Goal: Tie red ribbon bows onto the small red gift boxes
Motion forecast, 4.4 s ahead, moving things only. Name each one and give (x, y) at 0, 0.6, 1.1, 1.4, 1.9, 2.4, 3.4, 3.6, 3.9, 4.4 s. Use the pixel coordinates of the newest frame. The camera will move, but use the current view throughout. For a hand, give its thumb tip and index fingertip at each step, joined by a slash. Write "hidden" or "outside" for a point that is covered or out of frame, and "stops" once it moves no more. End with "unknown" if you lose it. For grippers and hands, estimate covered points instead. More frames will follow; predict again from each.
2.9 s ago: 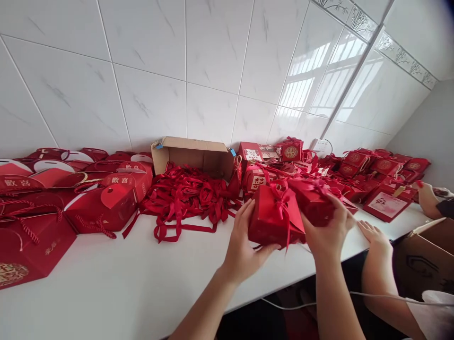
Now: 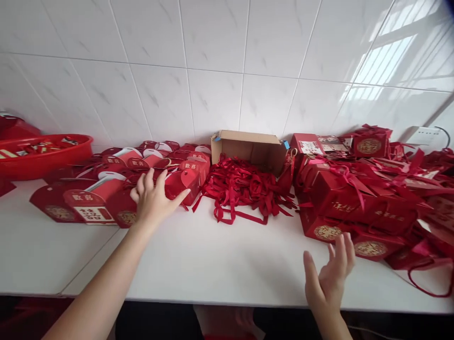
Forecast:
small red gift box with cord handle: (130, 207) (156, 228) (221, 243) (217, 235) (215, 233) (219, 229) (227, 233) (226, 231) (222, 228) (225, 232)
red satin ribbon: hidden hidden hidden (250, 217) (326, 211) (307, 215) (265, 243) (266, 231) (265, 234) (263, 239)
left hand: (182, 186)/(161, 169) (164, 232)/(153, 209) (222, 270)/(195, 223) (212, 257)/(182, 226) (209, 253)/(190, 226) (209, 224)/(209, 210) (220, 214)/(225, 217) (219, 208)/(224, 211) (212, 215)/(211, 195) (206, 223)/(201, 215)
right hand: (308, 255)/(346, 239) (293, 253)/(297, 236) (271, 249)/(266, 235) (263, 225)/(259, 214) (349, 191)/(320, 198) (297, 167)/(288, 166) (233, 214)/(233, 210) (229, 210)/(225, 201) unknown

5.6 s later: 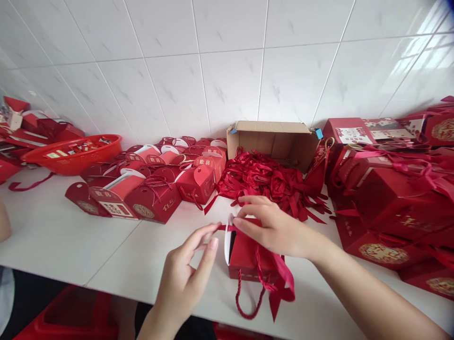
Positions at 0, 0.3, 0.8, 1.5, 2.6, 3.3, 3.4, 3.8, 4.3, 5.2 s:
red satin ribbon: (280, 267) (228, 231) (254, 231) (255, 229) (253, 232) (250, 240) (247, 239) (244, 245) (253, 175) (261, 175)
left hand: (213, 239)/(216, 228) (148, 252)/(146, 251) (227, 245)/(225, 254) (223, 257)/(230, 245) (185, 219)/(184, 215) (200, 142)/(229, 176) (228, 143)/(250, 158) (225, 129)/(246, 165) (279, 154)/(275, 180) (257, 185)/(265, 167)
right hand: (239, 220)/(238, 227) (299, 221)/(291, 211) (290, 255)/(292, 260) (293, 253)/(279, 262) (341, 226)/(327, 227) (335, 163)/(311, 162) (320, 157)/(302, 152) (324, 140)/(291, 142) (277, 159)/(257, 154) (301, 155)/(279, 139)

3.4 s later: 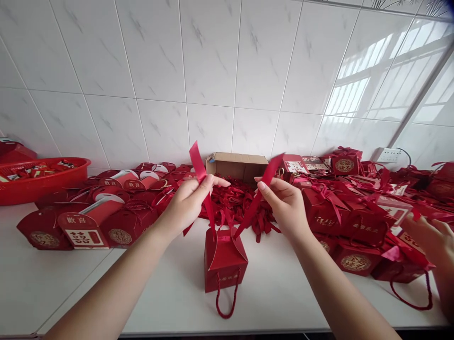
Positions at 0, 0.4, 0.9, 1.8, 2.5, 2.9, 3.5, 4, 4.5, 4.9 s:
red satin ribbon: (226, 232) (224, 233) (228, 193) (233, 193) (229, 243) (231, 241) (233, 246) (242, 236) (233, 238) (226, 237)
left hand: (216, 176)/(227, 184) (215, 170)/(224, 188) (240, 182)/(240, 196) (230, 198)/(235, 189) unknown
right hand: (260, 183)/(255, 181) (259, 176)/(248, 176) (238, 184)/(230, 182) (251, 183)/(241, 175) (293, 251)/(290, 251) (244, 242)/(252, 255) (264, 242)/(269, 252) (254, 239)/(251, 237) (241, 232)/(240, 241) (234, 235)/(232, 240)

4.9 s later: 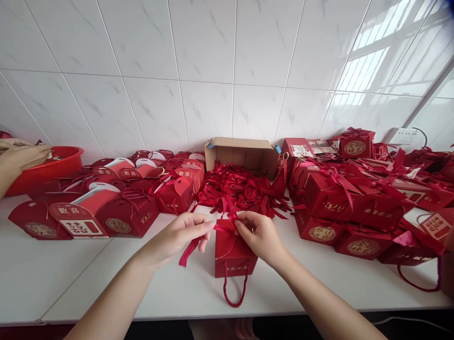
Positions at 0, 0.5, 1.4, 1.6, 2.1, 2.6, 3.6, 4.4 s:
small red gift box with cord handle: (235, 248) (235, 248) (235, 248) (230, 255) (230, 255) (230, 255) (233, 259) (232, 259)
red satin ribbon: (226, 226) (238, 218) (233, 223) (235, 223) (235, 230) (236, 230) (234, 239) (231, 245)
left hand: (218, 224)/(207, 244) (235, 208)/(237, 205) (231, 225)/(233, 226) (232, 223)/(234, 224) (227, 234)/(234, 231) (229, 231)/(231, 232) (229, 233)/(229, 240) (227, 225)/(231, 224)
right hand: (235, 223)/(232, 228) (234, 223)/(242, 240) (236, 227)/(235, 233) (235, 225)/(235, 237) (236, 227)/(232, 240) (237, 230)/(230, 241) (244, 237)/(230, 218) (249, 240)/(229, 251)

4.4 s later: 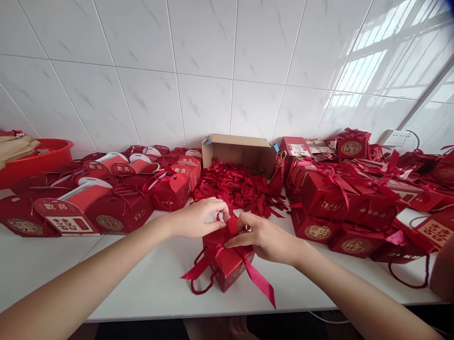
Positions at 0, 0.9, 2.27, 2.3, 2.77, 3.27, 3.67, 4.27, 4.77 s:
red satin ribbon: (227, 244) (227, 241) (227, 238) (227, 238) (237, 237) (241, 234) stops
left hand: (223, 223)/(227, 223) (225, 226)/(221, 229) (239, 232)/(226, 235) (240, 232)/(228, 235) (243, 234)/(231, 235) (242, 228)/(231, 236) (242, 231)/(221, 233) (243, 236)/(224, 237) (242, 231)/(217, 232)
right hand: (245, 239)/(224, 249) (242, 239)/(225, 248) (247, 242)/(232, 254) (247, 242)/(233, 252) (252, 229)/(252, 231) (252, 230)/(248, 219) (247, 226)/(251, 232) (251, 221)/(253, 229) (253, 222)/(254, 228)

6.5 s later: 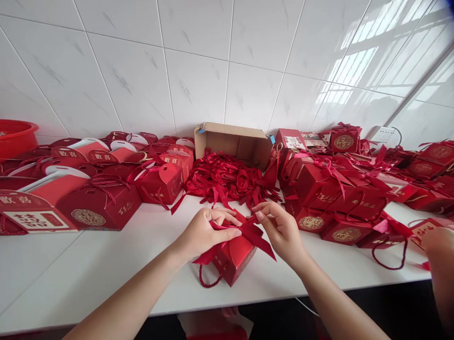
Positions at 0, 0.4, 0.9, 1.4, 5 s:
left hand: (239, 232)/(210, 228) (241, 223)/(209, 227) (241, 230)/(211, 227) (232, 225)/(217, 232) unknown
right hand: (260, 213)/(261, 223) (257, 216)/(257, 223) (260, 213)/(260, 221) (265, 214)/(260, 213) (221, 229)/(224, 230)

